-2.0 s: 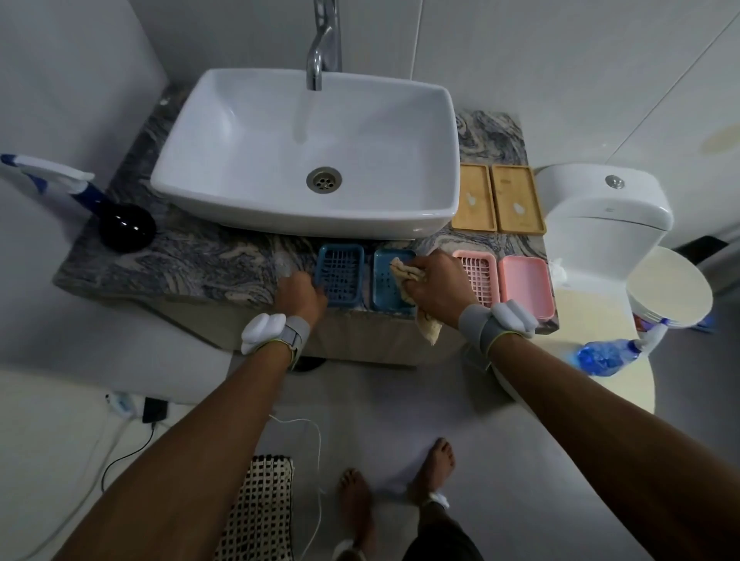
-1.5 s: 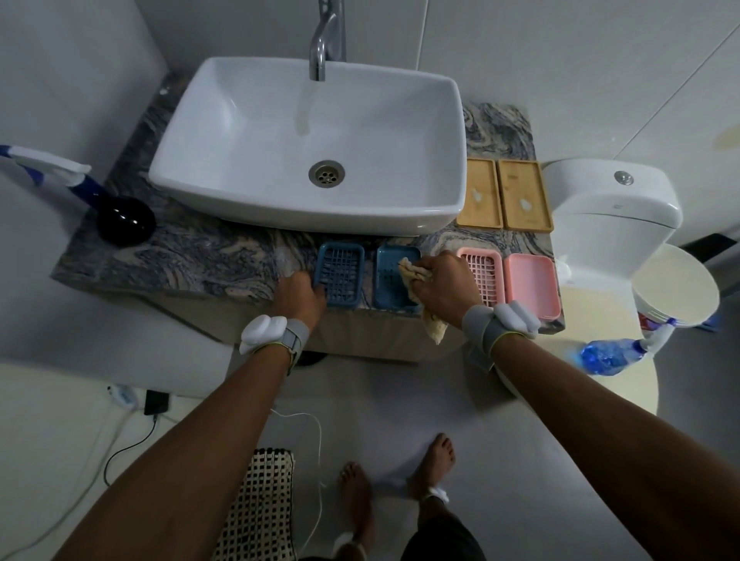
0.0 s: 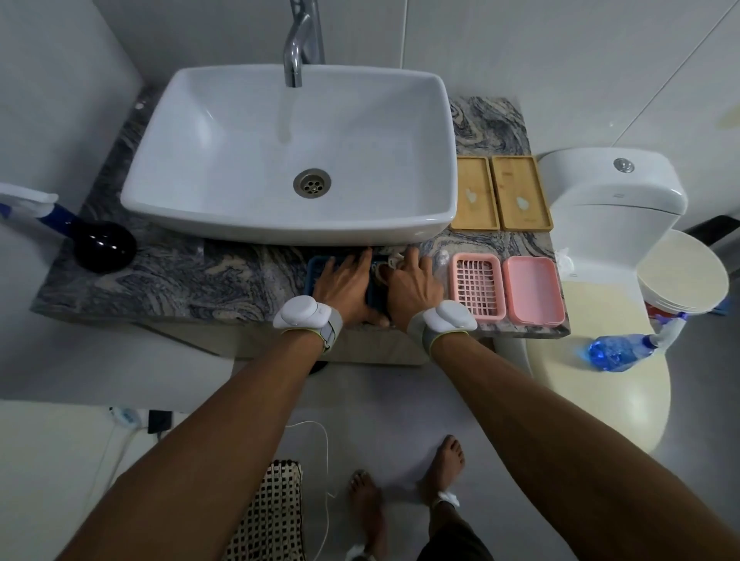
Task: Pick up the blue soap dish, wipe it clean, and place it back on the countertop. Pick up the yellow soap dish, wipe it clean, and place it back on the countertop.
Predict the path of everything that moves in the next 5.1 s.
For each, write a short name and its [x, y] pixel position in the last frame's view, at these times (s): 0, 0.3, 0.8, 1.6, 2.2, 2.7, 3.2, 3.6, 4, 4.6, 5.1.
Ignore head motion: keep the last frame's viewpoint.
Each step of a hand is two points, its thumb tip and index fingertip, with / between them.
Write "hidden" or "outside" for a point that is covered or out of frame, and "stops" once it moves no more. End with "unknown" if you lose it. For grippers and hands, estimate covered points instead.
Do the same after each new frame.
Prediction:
beige cloth: [388, 270] [387, 265] [385, 288] [385, 265] [389, 300] [420, 287] [473, 250] [502, 211] [512, 181] [476, 185] [462, 182]
left hand: [386, 321]/[365, 244] [381, 319]/[365, 243] [389, 323]/[366, 244] [390, 320]/[369, 246] [388, 320]/[366, 248] [394, 319]/[374, 245] [447, 312]/[436, 264] [495, 274]/[479, 248] [505, 248]/[489, 232] [497, 236]/[476, 232] [492, 226]/[475, 228]
right hand: [391, 286]/[387, 277] [382, 282]/[380, 270] [391, 312]/[373, 297] [379, 294]/[377, 275] [393, 307]/[385, 300] [430, 282]/[417, 266] [482, 256]/[470, 244] [511, 215]/[498, 203] [519, 185]/[507, 176] [486, 187]/[482, 174] [471, 181]/[468, 173]

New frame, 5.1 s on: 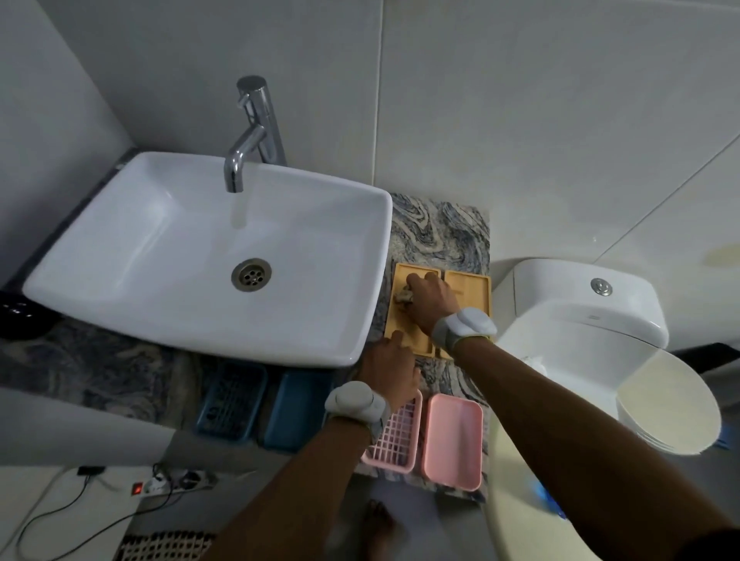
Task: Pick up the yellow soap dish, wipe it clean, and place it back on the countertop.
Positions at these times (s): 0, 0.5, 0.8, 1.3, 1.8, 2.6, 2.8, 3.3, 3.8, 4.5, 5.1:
beige cloth: [405, 296] [407, 279] [407, 304] [409, 319] [408, 283] [419, 321] [449, 300] [473, 318] [463, 299] [456, 308] [463, 312]
left hand: [418, 358]/[405, 352] [417, 366]/[405, 358] [413, 370]/[404, 355] [415, 372]/[408, 355] [414, 368]/[404, 360] [412, 366]/[402, 363] [420, 370]/[410, 362] [458, 369]/[450, 361] [458, 376]/[453, 365] [453, 371]/[452, 360] [453, 372]/[452, 360]
right hand: [414, 297]/[413, 287] [414, 280]/[415, 276] [412, 307]/[412, 299] [415, 318]/[415, 312] [416, 279]/[418, 277] [421, 324]/[421, 319] [450, 300]/[450, 295] [479, 323]/[476, 312] [472, 299]/[470, 295] [464, 312]/[461, 306] [476, 313]/[472, 308]

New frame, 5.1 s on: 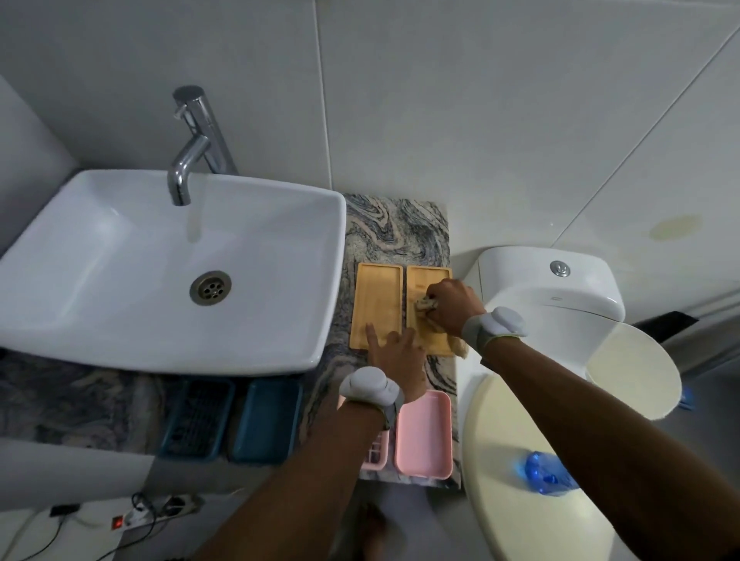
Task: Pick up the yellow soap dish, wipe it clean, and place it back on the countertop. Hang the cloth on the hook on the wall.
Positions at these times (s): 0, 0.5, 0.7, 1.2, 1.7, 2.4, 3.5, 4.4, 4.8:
beige cloth: [425, 305] [422, 281] [421, 295] [443, 318] [459, 268] [492, 191] [516, 68] outside outside
left hand: [418, 364]/[418, 353] [417, 369]/[417, 354] [416, 368]/[415, 353] [415, 353]/[414, 342] [457, 288]/[432, 246] [469, 147]/[466, 150] outside outside outside
right hand: [437, 305]/[434, 300] [432, 281]/[429, 280] [432, 297]/[429, 297] [439, 312]/[450, 298] [459, 229]/[468, 242] [507, 94]/[519, 134] outside outside outside

